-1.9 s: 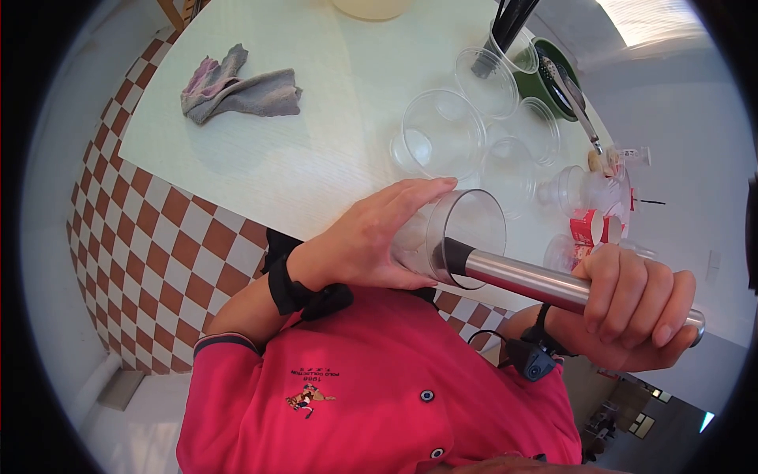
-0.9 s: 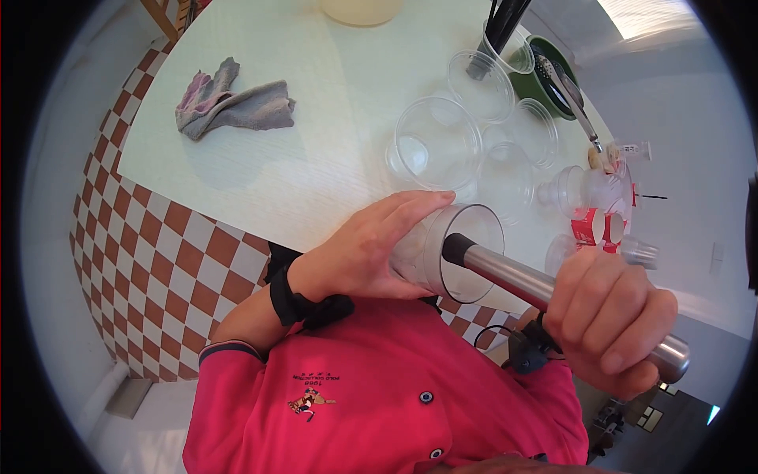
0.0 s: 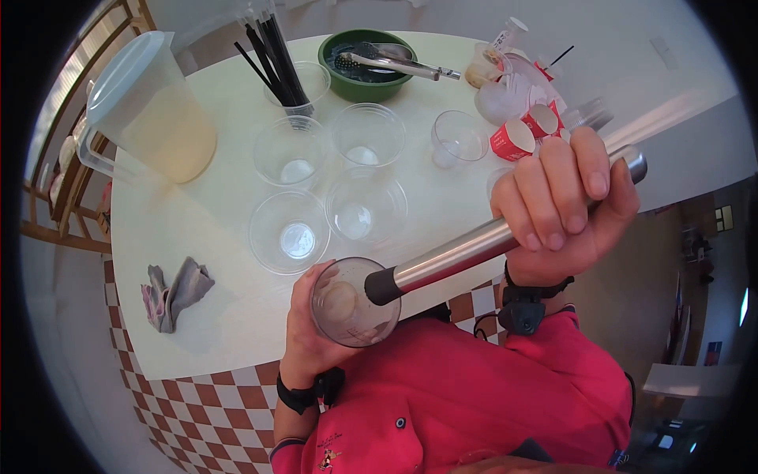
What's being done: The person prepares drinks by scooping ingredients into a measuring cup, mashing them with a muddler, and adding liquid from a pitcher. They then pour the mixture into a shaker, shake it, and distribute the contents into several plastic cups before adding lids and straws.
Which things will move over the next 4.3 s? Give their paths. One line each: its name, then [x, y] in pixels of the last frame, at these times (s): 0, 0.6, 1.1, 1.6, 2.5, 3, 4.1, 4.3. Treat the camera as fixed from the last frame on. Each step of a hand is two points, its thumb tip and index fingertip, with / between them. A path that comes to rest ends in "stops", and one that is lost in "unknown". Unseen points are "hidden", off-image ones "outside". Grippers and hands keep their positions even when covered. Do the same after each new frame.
steel muddler with black tip: [497, 235] [560, 186] [499, 167] [469, 165] [466, 167] [475, 161] stops
clear measuring shaker cup: [353, 301] [336, 300] [331, 300] [327, 299] [339, 305] [345, 305] [337, 322] [339, 378]
left hand: [377, 334]/[313, 264] [373, 335]/[307, 263] [373, 335]/[296, 261] [373, 332]/[294, 260] [372, 340]/[303, 267] [378, 337]/[308, 267] [369, 370]/[294, 281] [372, 403]/[250, 334]
right hand: [631, 166]/[601, 196] [619, 197]/[611, 183] [519, 196]/[528, 180] [483, 221]/[487, 192] [464, 217]/[470, 186] [460, 217]/[467, 185] [483, 267]/[513, 214] [398, 412]/[374, 259]

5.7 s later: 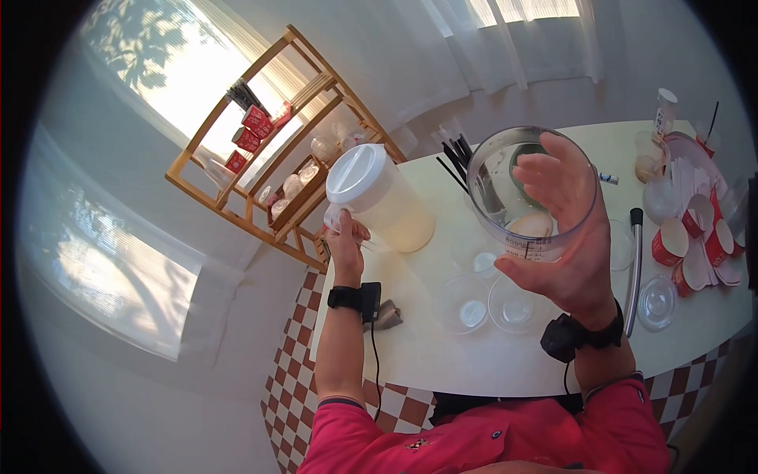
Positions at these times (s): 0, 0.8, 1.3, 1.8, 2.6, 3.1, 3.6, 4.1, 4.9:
clear measuring shaker cup: [532, 199] [546, 197] [513, 240] [453, 297] [441, 329] [443, 333] [448, 321] [445, 325] [444, 298]
plastic pitcher with white lid: [380, 199] [315, 279] [299, 333] [301, 342] [298, 347] [316, 339] [310, 323] [312, 331] [291, 312]
left hand: [342, 210]/[352, 229] [236, 283]/[260, 298] [223, 363]/[244, 350] [224, 369]/[250, 368] [171, 355]/[177, 307] [195, 329]/[180, 276] [176, 310]/[176, 267] [185, 312]/[173, 265] [163, 307]/[197, 283]
right hand: [495, 265]/[546, 138] [516, 257]/[543, 134] [496, 314]/[509, 163] [463, 357]/[449, 232] [455, 372]/[423, 276] [449, 374]/[422, 284] [455, 367]/[425, 268] [449, 371]/[426, 274] [449, 359]/[442, 239]

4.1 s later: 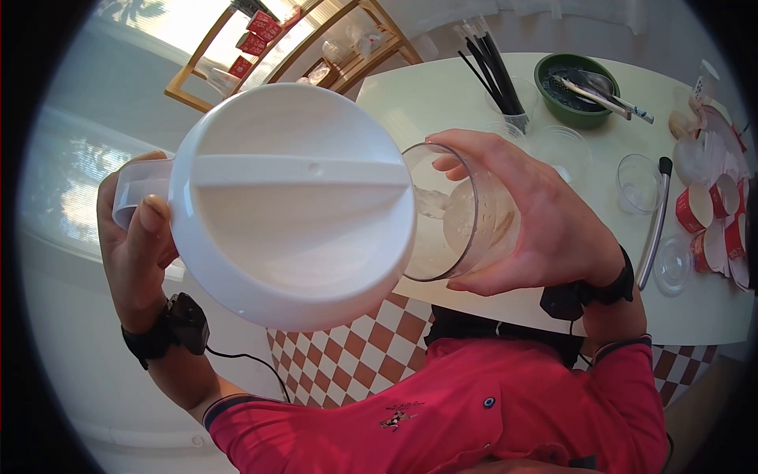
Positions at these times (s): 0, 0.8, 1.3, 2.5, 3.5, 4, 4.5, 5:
clear measuring shaker cup: [457, 212] [459, 174] [506, 124] [526, 117] [573, 108] [567, 103] [569, 95] [578, 100]
plastic pitcher with white lid: [291, 207] [276, 194] [316, 153] [390, 88] stops
left hand: [143, 191]/[149, 153] [138, 204]/[177, 174] [204, 145]/[237, 155] [335, 80]/[346, 102] [340, 78]/[354, 100] stops
right hand: [456, 275]/[438, 143] [458, 257]/[462, 101] [484, 225]/[514, 52] [521, 217]/[527, 54] [564, 180]/[569, 41] [552, 174]/[560, 41] [553, 162]/[566, 36] [556, 180]/[574, 38]

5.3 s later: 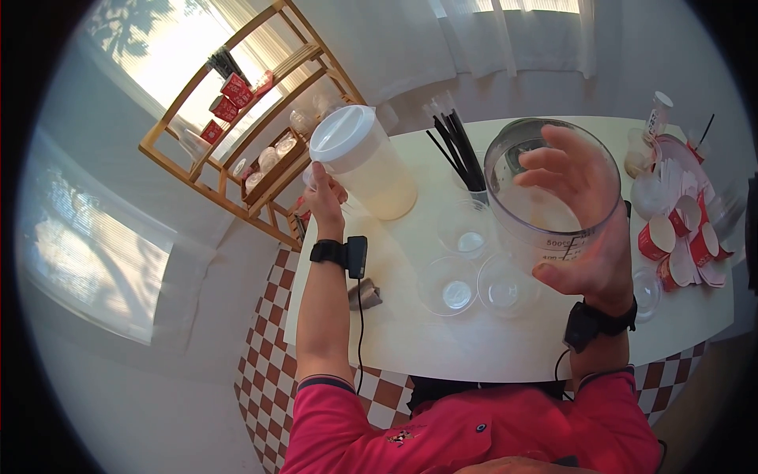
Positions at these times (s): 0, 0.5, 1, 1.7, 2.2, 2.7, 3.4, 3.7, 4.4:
clear measuring shaker cup: [548, 197] [553, 211] [533, 216] [525, 218] [513, 223] [499, 229] [513, 219] [510, 220] [508, 223]
right hand: [532, 274]/[551, 128] [539, 294]/[546, 141] [525, 301]/[532, 142] [514, 307]/[521, 149] [502, 304]/[511, 156] [490, 310]/[494, 166] [501, 303]/[513, 151] [498, 305]/[508, 155] [495, 305]/[505, 155]

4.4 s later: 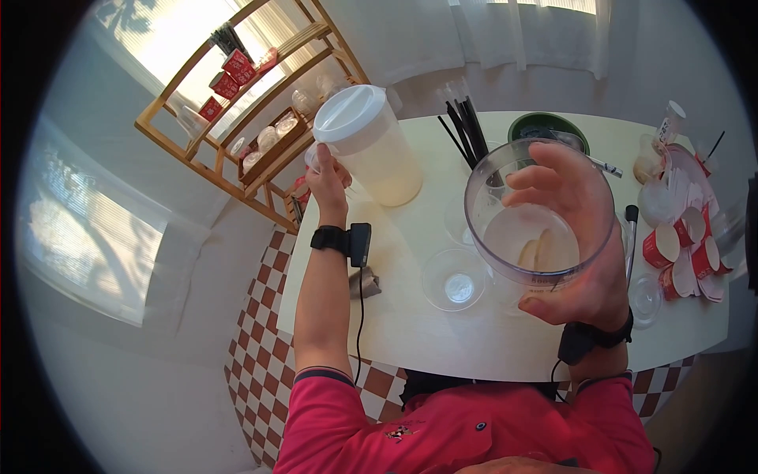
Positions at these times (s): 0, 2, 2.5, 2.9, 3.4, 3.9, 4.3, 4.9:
clear measuring shaker cup: [537, 222] [531, 221] [533, 218] [529, 220] [531, 220] [529, 222] [528, 224] [521, 225]

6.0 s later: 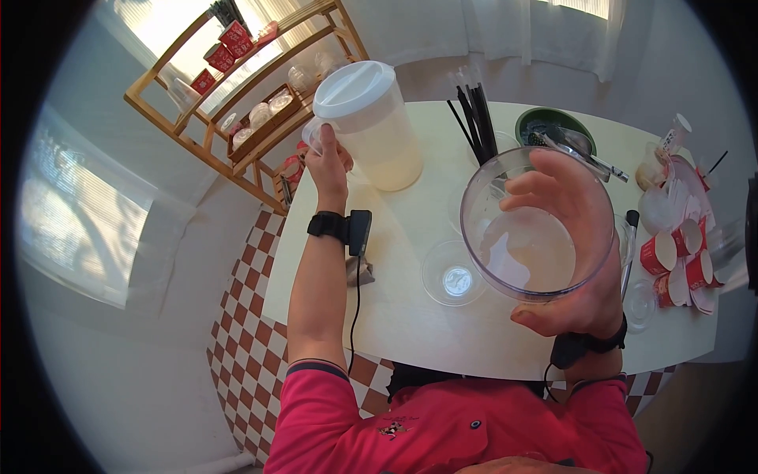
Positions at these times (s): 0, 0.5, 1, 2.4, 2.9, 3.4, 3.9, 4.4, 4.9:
clear measuring shaker cup: [534, 229] [539, 226] [555, 223] [548, 228] [579, 250] [437, 349] [378, 369] [418, 359] [423, 349]
left hand: [322, 125]/[333, 154] [323, 125]/[334, 154] [323, 124]/[334, 154] [322, 124]/[334, 151] [335, 172]/[315, 157] [425, 337]/[379, 264] [398, 368]/[350, 307] [439, 381]/[424, 322] [439, 371]/[422, 316]
right hand: [515, 318]/[537, 151] [520, 320]/[541, 150] [532, 313]/[554, 143] [522, 329]/[553, 148] [546, 341]/[592, 164] [434, 407]/[434, 265] [404, 404]/[400, 320] [605, 280]/[646, 230] [595, 255]/[632, 213]

